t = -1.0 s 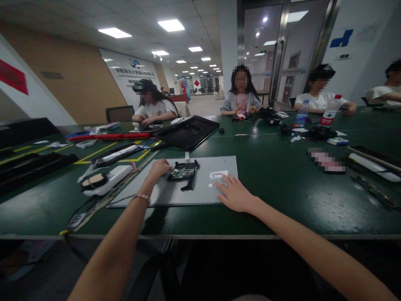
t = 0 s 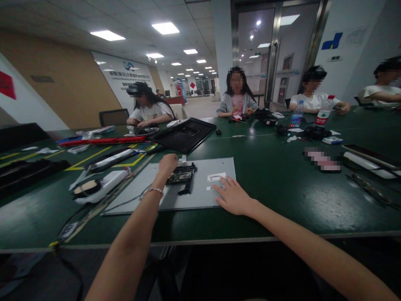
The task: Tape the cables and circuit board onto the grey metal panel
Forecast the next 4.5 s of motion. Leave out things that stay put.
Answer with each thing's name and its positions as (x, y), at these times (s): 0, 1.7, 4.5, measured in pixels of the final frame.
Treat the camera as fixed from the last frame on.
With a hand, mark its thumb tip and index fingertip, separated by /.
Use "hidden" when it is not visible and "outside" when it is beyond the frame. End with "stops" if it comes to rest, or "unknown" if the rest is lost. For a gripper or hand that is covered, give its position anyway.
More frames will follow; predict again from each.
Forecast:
grey metal panel: (178, 186) (185, 186) (217, 185)
left hand: (177, 161)/(178, 158) (150, 177)/(144, 178) (168, 171)/(169, 174)
right hand: (216, 199)/(214, 186) (225, 194)/(222, 184) (271, 187)/(272, 178)

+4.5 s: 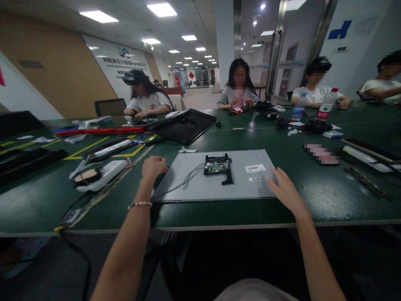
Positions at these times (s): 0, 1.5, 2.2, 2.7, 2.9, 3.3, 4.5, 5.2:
grey metal panel: (216, 176) (231, 177) stops
circuit board in black bracket: (217, 167) (217, 167) (231, 168) (234, 170) (235, 169) (234, 169) (234, 173) (234, 173)
left hand: (166, 162)/(167, 165) (189, 165)/(185, 166) (188, 165)/(184, 166) (190, 164)/(187, 164) (204, 162)/(203, 152) (227, 179)/(228, 155) (180, 155)/(181, 151) (175, 152)/(178, 151)
right hand: (269, 179)/(270, 170) (263, 172)/(260, 159) (238, 175)/(232, 152) (242, 177)/(236, 155) (242, 176)/(236, 155) (242, 177)/(236, 155) (241, 180)/(236, 158) (224, 154)/(218, 146)

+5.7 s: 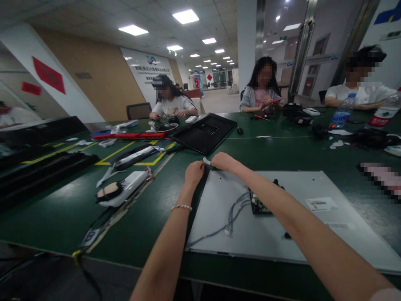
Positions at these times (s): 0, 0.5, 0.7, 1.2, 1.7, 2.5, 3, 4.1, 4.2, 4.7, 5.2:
white tape strip: (207, 161) (252, 160) (276, 165) (285, 172) stops
grey cable bundle: (230, 221) (230, 221) (230, 221) (230, 221) (243, 224) (246, 220) (246, 221) (249, 227) (249, 227) (250, 230) (244, 225)
left hand: (203, 165)/(206, 165) (208, 158)/(210, 156) (226, 154)/(228, 152) (245, 175)/(246, 173) (249, 189)/(247, 192) (250, 207)/(252, 204) (250, 206)/(253, 196) (255, 215)/(259, 198) (254, 215)/(258, 201) (256, 204)/(254, 204) (252, 199)/(251, 200)
right hand: (215, 164)/(215, 165) (260, 161)/(254, 162) (290, 168)/(280, 166) (293, 180)/(284, 173) (294, 181)/(285, 175) stops

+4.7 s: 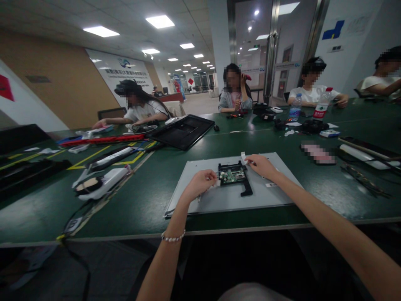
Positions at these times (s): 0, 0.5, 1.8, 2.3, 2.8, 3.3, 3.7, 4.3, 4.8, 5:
white tape strip: (243, 157) (243, 158) (244, 157) (244, 158) (239, 160) (235, 161) (232, 163) stops
right hand: (252, 164)/(245, 161) (251, 164)/(245, 162) (251, 163)/(245, 161) (252, 161)/(245, 159) (248, 161)/(242, 160) (245, 160)/(240, 161) (241, 164)/(236, 165) (238, 162)/(235, 162) (236, 165)/(231, 165) (235, 165)/(232, 164)

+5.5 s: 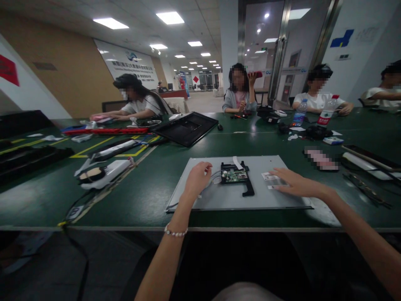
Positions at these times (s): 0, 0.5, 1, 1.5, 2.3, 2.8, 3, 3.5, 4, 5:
grey metal panel: (234, 182) (225, 181) (198, 177) (182, 177) (179, 177) stops
circuit board in black bracket: (234, 176) (234, 176) (234, 176) (234, 176) (181, 168) (178, 164) stops
white tape strip: (236, 162) (236, 162) (236, 162) (236, 162) (236, 162) (236, 162) (236, 162) (236, 162) (236, 162) (182, 149)
left hand: (209, 169)/(213, 168) (210, 167)/(214, 167) (211, 169)/(214, 169) (211, 169)/(214, 170) (193, 178)/(186, 166) (190, 168)/(182, 160) (190, 167)/(182, 160) (184, 162)/(179, 160) (159, 171)/(160, 174) (176, 153)/(179, 149)
right hand: (276, 187)/(269, 173) (272, 193)/(265, 178) (236, 189)/(236, 176) (216, 191)/(219, 176) unknown

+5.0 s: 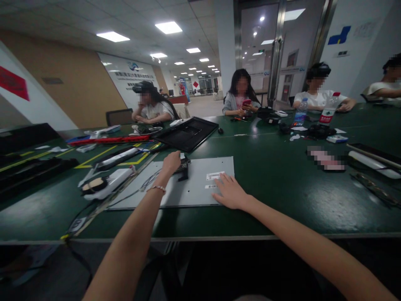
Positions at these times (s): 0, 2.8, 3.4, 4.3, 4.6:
grey metal panel: (179, 182) (216, 184) (226, 185) (239, 184) (242, 184)
left hand: (177, 159)/(181, 155) (165, 166)/(166, 170) (179, 166)/(178, 169) (185, 170)/(187, 171) (186, 172)/(189, 171)

